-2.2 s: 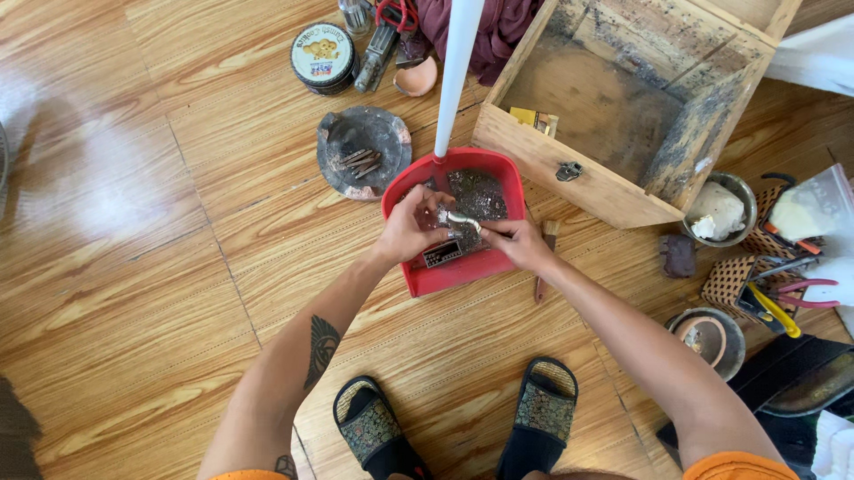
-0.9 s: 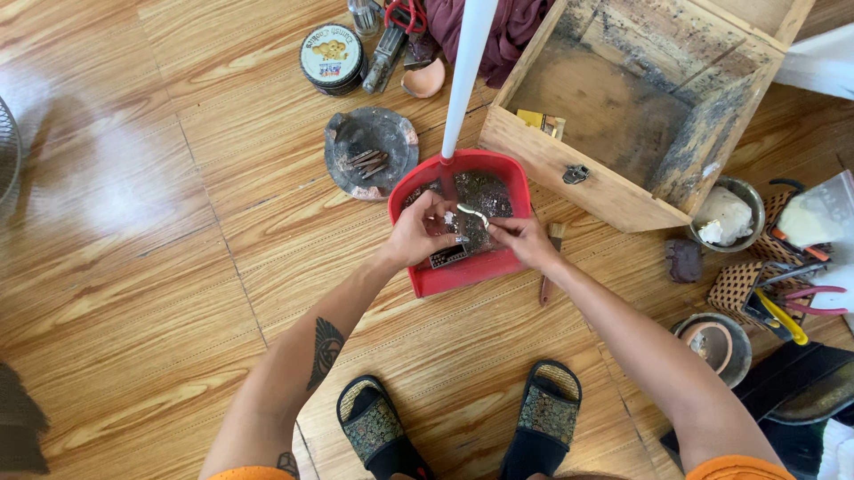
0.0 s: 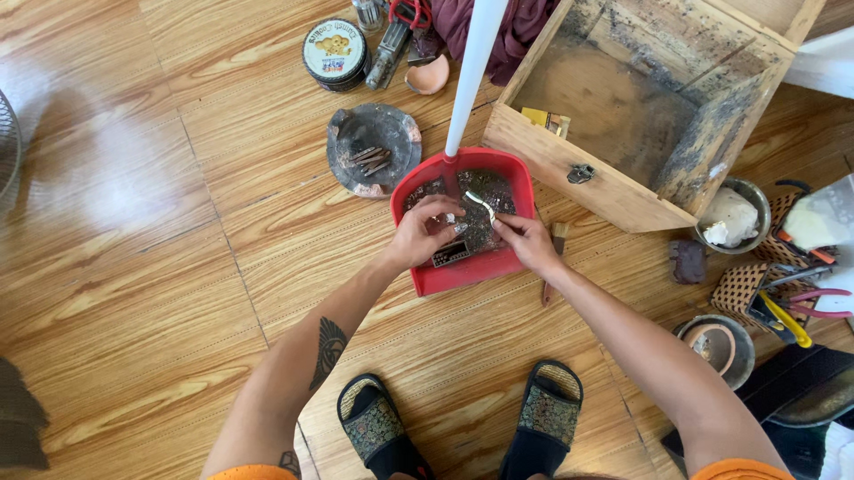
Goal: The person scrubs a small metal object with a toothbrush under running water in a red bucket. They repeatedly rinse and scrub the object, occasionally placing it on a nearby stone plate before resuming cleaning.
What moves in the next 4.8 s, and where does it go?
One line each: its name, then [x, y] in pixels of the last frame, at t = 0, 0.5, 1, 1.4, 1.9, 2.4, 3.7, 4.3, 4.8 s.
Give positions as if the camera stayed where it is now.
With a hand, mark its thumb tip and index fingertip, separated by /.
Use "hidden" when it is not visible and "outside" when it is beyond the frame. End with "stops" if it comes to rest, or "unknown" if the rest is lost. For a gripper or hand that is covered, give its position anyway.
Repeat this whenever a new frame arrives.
white and green toothbrush: [492, 216] [497, 212] [493, 223] [479, 235] [494, 225] [492, 218] [481, 228] [492, 210] [500, 221]
small rusty metal rod: [452, 220] [453, 222] [456, 227] [459, 231] [445, 360] hidden [448, 219] [400, 192] [366, 165]
left hand: [458, 231]/[463, 212] [456, 231]/[460, 216] [459, 238]/[460, 219] [464, 238]/[461, 211] [439, 343]/[442, 344] [472, 316]/[476, 315] [457, 237]/[454, 204] [406, 213]/[420, 177] [371, 181]/[364, 154]
right hand: [495, 224]/[492, 217] [502, 220]/[499, 213] [498, 227]/[495, 220] [483, 242]/[478, 233] [501, 230]/[496, 222] [495, 227]/[491, 219] [489, 235]/[483, 228] [497, 218]/[492, 212] [506, 228]/[503, 220]

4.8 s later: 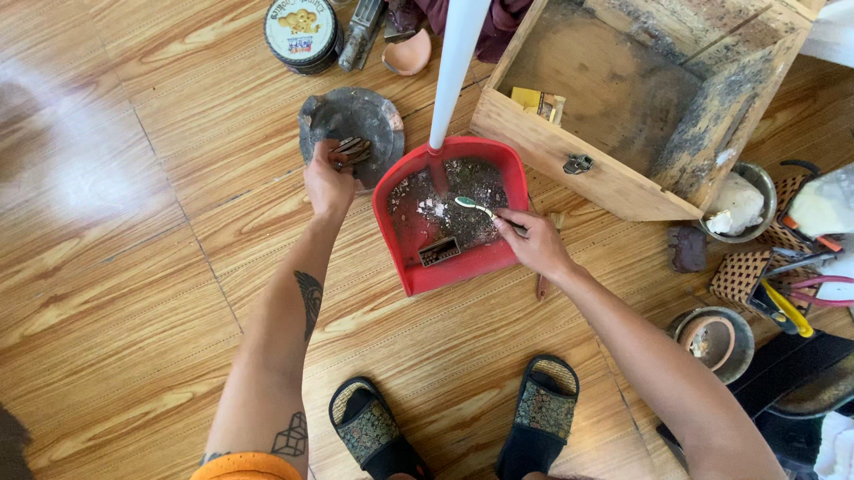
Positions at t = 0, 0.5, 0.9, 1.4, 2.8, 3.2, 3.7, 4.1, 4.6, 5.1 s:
white and green toothbrush: [491, 216] [490, 211] [491, 216] [489, 210] [491, 213] [466, 228] [472, 220] [470, 223] stops
small rusty metal rod: hidden hidden hidden [440, 231] [456, 229] [437, 225] [437, 222] [435, 217] stops
left hand: [350, 173]/[340, 144] [440, 254]/[434, 250] [440, 257]/[440, 250] [441, 235]/[439, 233] [451, 239]/[451, 224] [435, 227]/[436, 217] [435, 228]/[436, 220] [431, 220]/[432, 215] stops
right hand: [498, 223]/[495, 214] [498, 221]/[493, 212] [499, 223]/[494, 213] [490, 223]/[487, 213] [461, 223]/[463, 220] [473, 239]/[467, 229] [478, 236]/[472, 230] [476, 234]/[472, 226] [465, 220]/[464, 214] [474, 228]/[468, 221]

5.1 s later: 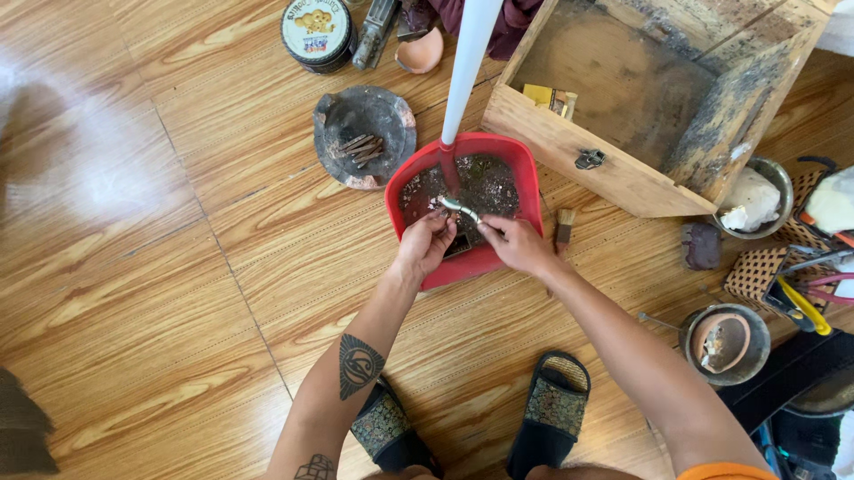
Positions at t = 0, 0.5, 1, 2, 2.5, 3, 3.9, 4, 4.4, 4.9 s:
white and green toothbrush: [475, 219] [478, 222] [490, 211] [483, 213] [485, 214] [483, 218] [473, 220] [487, 206] [485, 211] [480, 218]
right hand: [485, 226]/[479, 219] [486, 229]/[481, 222] [492, 224]/[489, 219] [489, 225]/[481, 216] [491, 223]/[485, 215] [488, 226]/[480, 216] [488, 222]/[477, 215] [496, 213]/[484, 207] [496, 216]/[489, 207] [485, 229]/[477, 217]

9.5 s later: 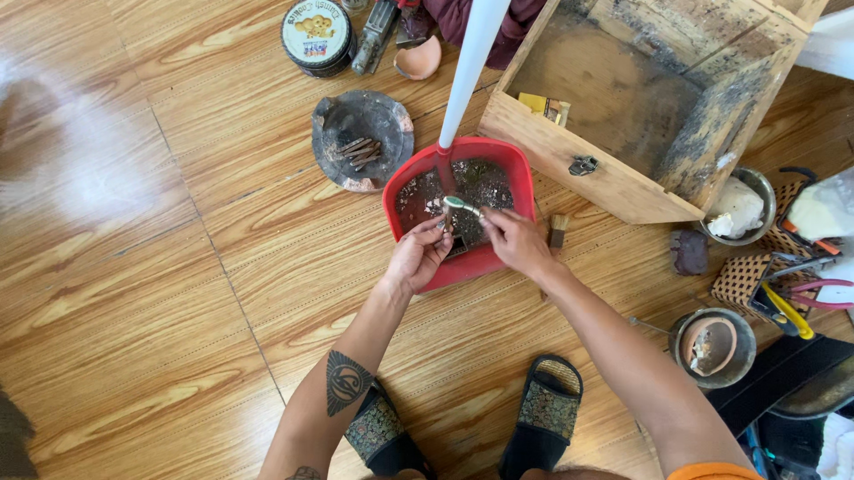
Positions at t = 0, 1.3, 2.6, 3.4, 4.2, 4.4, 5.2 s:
white and green toothbrush: [479, 213] [477, 225] [498, 218] [515, 223] [492, 222] [482, 237] [499, 223]
small rusty metal rod: [444, 220] [443, 225] hidden hidden [462, 228] [457, 226] [442, 226]
left hand: [441, 227]/[442, 217] [441, 230]/[445, 218] [439, 220]/[440, 196] [439, 191]/[448, 191] [458, 242]/[450, 216] [454, 236]/[453, 201] [451, 242]/[440, 209]
right hand: [481, 229]/[474, 222] [481, 234]/[474, 229] [501, 229]/[496, 220] [517, 236]/[513, 227] [492, 235]/[488, 227] [488, 241]/[483, 232] [500, 238]/[496, 229]

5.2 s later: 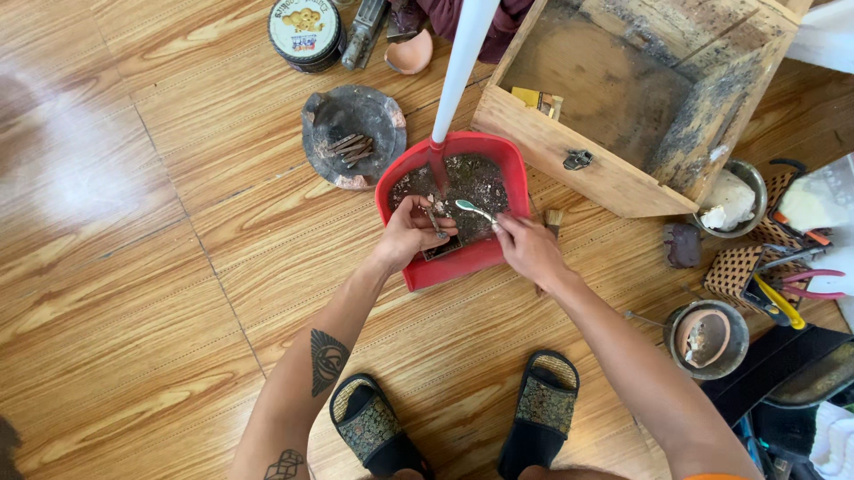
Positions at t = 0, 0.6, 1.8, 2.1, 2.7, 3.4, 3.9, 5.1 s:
white and green toothbrush: [491, 219] [475, 234] [474, 223] [471, 234] [493, 227] [498, 231] [499, 227] [486, 218]
small rusty metal rod: [434, 223] [433, 219] [445, 230] [443, 225] [326, 151] [358, 142] hidden hidden
left hand: [444, 238]/[432, 205] [442, 234]/[427, 202] [451, 251]/[446, 209] [451, 251]/[446, 210] [338, 162]/[326, 120] [356, 164]/[361, 147] [435, 247]/[432, 242] [442, 249]/[443, 242]

